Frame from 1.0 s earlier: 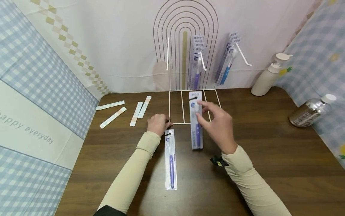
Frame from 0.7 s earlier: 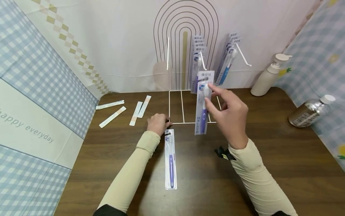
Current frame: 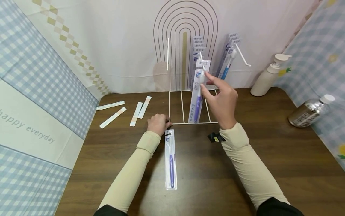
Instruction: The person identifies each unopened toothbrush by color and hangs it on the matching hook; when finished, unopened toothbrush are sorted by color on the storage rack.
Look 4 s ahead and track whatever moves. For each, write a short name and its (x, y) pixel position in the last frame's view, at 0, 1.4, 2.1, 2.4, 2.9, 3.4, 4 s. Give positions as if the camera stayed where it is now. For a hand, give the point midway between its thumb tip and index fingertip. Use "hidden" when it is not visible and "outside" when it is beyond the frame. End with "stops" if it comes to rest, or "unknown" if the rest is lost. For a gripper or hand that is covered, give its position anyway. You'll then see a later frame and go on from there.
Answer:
packaged purple toothbrush: (198, 92) (196, 78) stops
packaged purple toothbrush: (171, 160) (171, 160) (170, 159) (172, 159) (188, 143) (206, 101) (202, 94)
right hand: (206, 78) (182, 117) (170, 140) (173, 140) (190, 124) (209, 87) (205, 78)

